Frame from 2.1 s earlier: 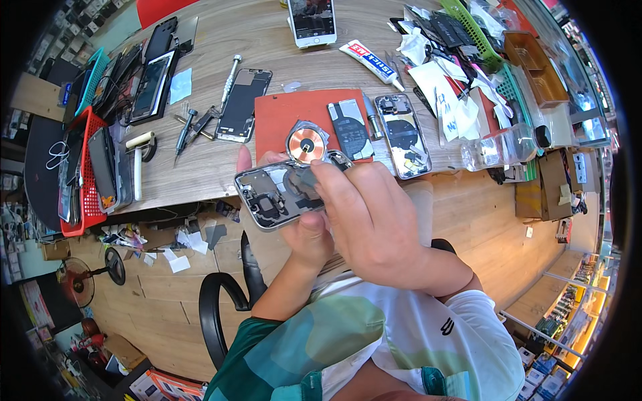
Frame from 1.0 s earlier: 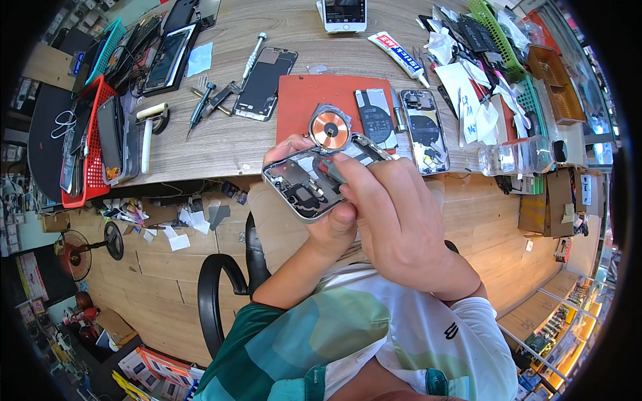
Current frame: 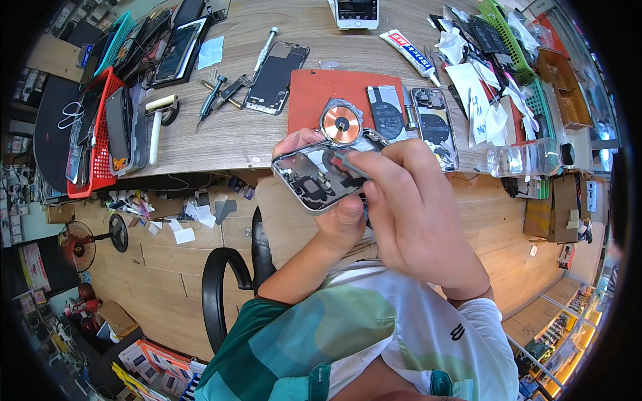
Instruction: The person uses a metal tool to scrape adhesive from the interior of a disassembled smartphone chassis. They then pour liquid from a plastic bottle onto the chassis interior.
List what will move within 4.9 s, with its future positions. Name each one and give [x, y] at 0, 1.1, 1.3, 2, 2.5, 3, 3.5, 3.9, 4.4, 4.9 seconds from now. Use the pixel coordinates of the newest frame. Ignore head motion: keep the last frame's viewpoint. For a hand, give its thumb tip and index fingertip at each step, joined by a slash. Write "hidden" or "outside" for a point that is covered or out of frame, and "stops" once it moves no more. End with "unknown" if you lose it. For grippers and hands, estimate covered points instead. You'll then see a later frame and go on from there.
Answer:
right hand: [377, 185]/[359, 155] [371, 195]/[368, 157] [372, 190]/[369, 154] [373, 191]/[370, 154] [377, 195]/[365, 165] [384, 194]/[376, 164] [373, 189]/[363, 162] [369, 190]/[359, 160] [364, 184]/[345, 155] [367, 192]/[347, 164]

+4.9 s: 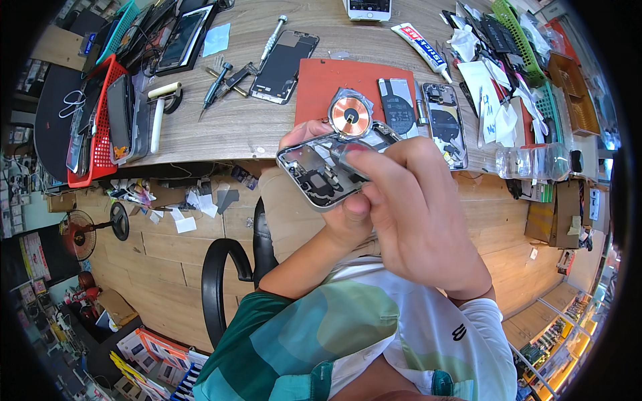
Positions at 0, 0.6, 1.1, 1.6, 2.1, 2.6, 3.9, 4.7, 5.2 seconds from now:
open silver smartphone chassis: [339, 165] [340, 165] [339, 165] [340, 165] [339, 164] [340, 164] [340, 164] [331, 166] [356, 194]
gray metal scraping tool: [350, 160] [357, 163] [358, 165] [358, 162] [353, 159] [359, 161] [366, 160] [429, 93] [454, 104]
copper wireless charging coil: [350, 115] [351, 114] [350, 115] [351, 114] [351, 114] [351, 115] [353, 114] [355, 122] [407, 177]
left hand: [356, 213]/[297, 123] [356, 216]/[292, 122] [352, 214]/[292, 120] [356, 214]/[293, 119] [353, 213]/[292, 119] [352, 213]/[291, 119] [350, 214]/[289, 119] [250, 201]/[282, 107] [259, 202]/[343, 112]
right hand: [376, 188]/[357, 158] [379, 186]/[362, 157] [380, 184]/[363, 155] [381, 183]/[364, 152] [379, 182]/[366, 154] [377, 182]/[365, 152] [382, 177]/[374, 149] [451, 121]/[430, 104] [428, 167]/[428, 135]

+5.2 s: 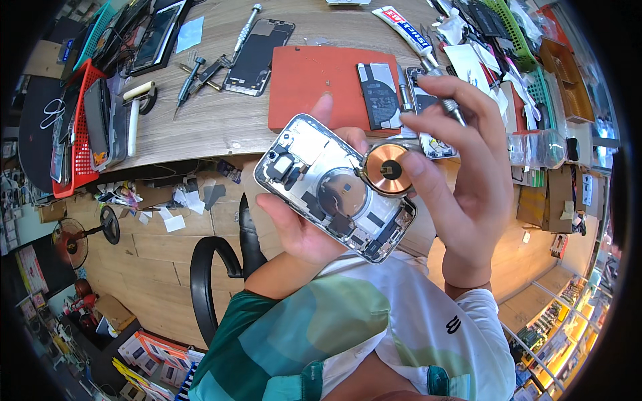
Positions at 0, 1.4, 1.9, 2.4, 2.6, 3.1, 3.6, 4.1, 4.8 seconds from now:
open silver smartphone chassis: [336, 188] [350, 190] [349, 194] [350, 194] [349, 198] [349, 209] [358, 192] [340, 170] [332, 180]
gray metal scraping tool: [441, 88] [464, 113] [469, 124] [475, 119] [471, 129] [465, 171] [434, 83] [417, 114] [383, 169]
copper wireless charging coil: [390, 168] [395, 178] [397, 191] [403, 184] [396, 200] [380, 226] [396, 126] [365, 104] [346, 97]
left hand: [233, 203]/[320, 101] [270, 267]/[311, 111] [271, 274]/[308, 114] [277, 269]/[310, 117] [273, 276]/[306, 120] [277, 288]/[292, 125] [280, 259]/[309, 115] [260, 224]/[285, 102] [293, 269]/[262, 113]
right hand: [413, 158]/[413, 122] [407, 192]/[430, 182] [404, 207]/[435, 198] [409, 203]/[439, 192] [401, 221]/[431, 206] [379, 247]/[410, 235] [407, 117]/[412, 115] [419, 81]/[416, 69] [393, 196]/[397, 186]

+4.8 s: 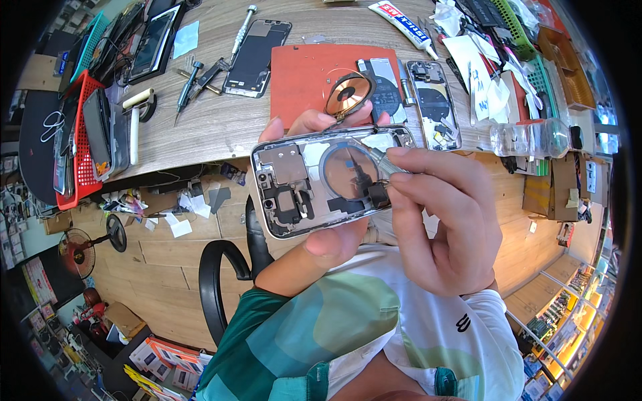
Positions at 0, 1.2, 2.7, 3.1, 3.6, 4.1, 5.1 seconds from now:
open silver smartphone chassis: [338, 180] [338, 168] [335, 170] [332, 170] [331, 165] stops
gray metal scraping tool: [389, 166] [360, 156] [360, 162] [358, 159] [358, 154] [359, 154] [365, 153]
left hand: [303, 272]/[263, 115] [325, 238]/[270, 110] [321, 250]/[266, 114] [321, 252]/[264, 115] [321, 240]/[264, 112] [319, 237]/[265, 112] [307, 237]/[267, 109]
right hand: [400, 193]/[404, 184] [382, 192]/[368, 156] [378, 199]/[367, 163] [380, 201]/[362, 165] [379, 191]/[368, 158] [382, 189]/[370, 155] [383, 201]/[375, 158]

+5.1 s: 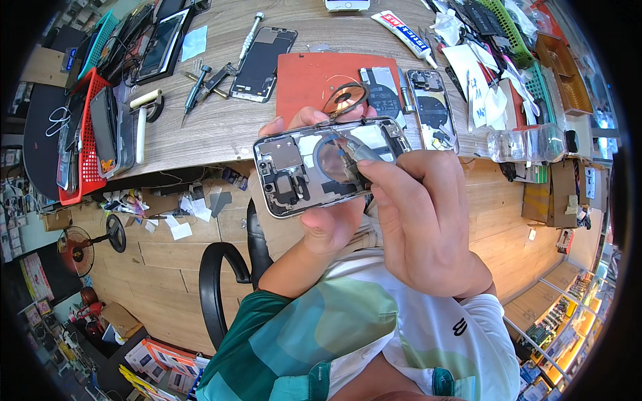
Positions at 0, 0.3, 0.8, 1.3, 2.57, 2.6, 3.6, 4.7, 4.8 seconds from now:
open silver smartphone chassis: [333, 165] [334, 166] [338, 167] [335, 165] [350, 161] [351, 156] [342, 109] [369, 103] [371, 103]
gray metal scraping tool: [365, 156] [367, 158] [366, 165] [363, 155] [395, 153] [395, 148] [396, 107] [475, 44] [462, 37]
copper wireless charging coil: [345, 100] [345, 101] [344, 100] [340, 99] [354, 85] [354, 80] [353, 60] [389, 53] [389, 51]
left hand: [310, 232]/[273, 113] [311, 231]/[273, 112] [328, 234]/[275, 116] [328, 233]/[274, 115] [352, 226]/[280, 101] [353, 223]/[281, 99] [297, 150]/[285, 65] [280, 127]/[330, 42] [283, 131]/[332, 43]
right hand: [383, 203]/[375, 161] [384, 202]/[376, 162] [385, 191]/[372, 159] [376, 198]/[366, 158] [405, 181]/[404, 140] [405, 178]/[404, 137] [414, 144]/[415, 103] [435, 111]/[440, 88] [425, 107]/[429, 87]

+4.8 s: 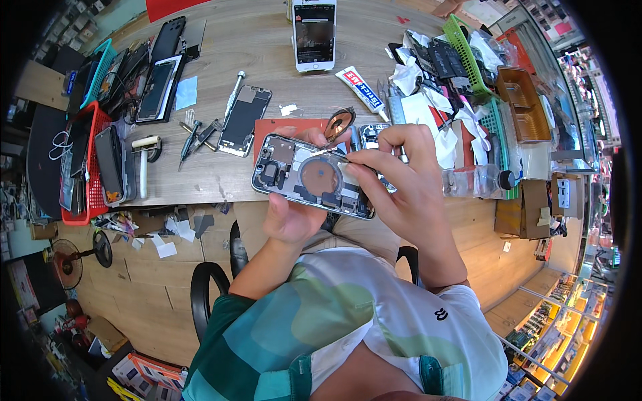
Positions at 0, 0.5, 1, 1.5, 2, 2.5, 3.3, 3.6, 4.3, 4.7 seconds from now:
open silver smartphone chassis: [316, 176] [323, 178] [322, 179] [327, 180] [328, 178] [323, 165] [289, 189] [253, 204] [236, 207] [235, 203]
gray metal scraping tool: [396, 113] [382, 108] [382, 110] [380, 110] [373, 108] [357, 93] [378, 85] [346, 91] [279, 103] [291, 97]
copper wireless charging coil: [339, 123] [341, 124] [342, 124] [346, 129] hidden hidden [329, 152] [329, 152] hidden hidden
left hand: [258, 201]/[294, 124] [293, 212]/[298, 127] [296, 212]/[298, 125] [305, 216]/[303, 127] [306, 212]/[307, 126] [297, 190]/[302, 117] [232, 215]/[265, 135] [197, 228]/[227, 160] [187, 224]/[215, 165] [184, 222]/[214, 158]
right hand: [359, 172]/[362, 159] [350, 167]/[352, 154] [354, 168]/[354, 154] [356, 169]/[354, 156] [358, 169]/[359, 159] [350, 153]/[355, 146] [367, 147]/[373, 137] [342, 146]/[348, 139] [289, 148]/[289, 142] [297, 146]/[294, 140]

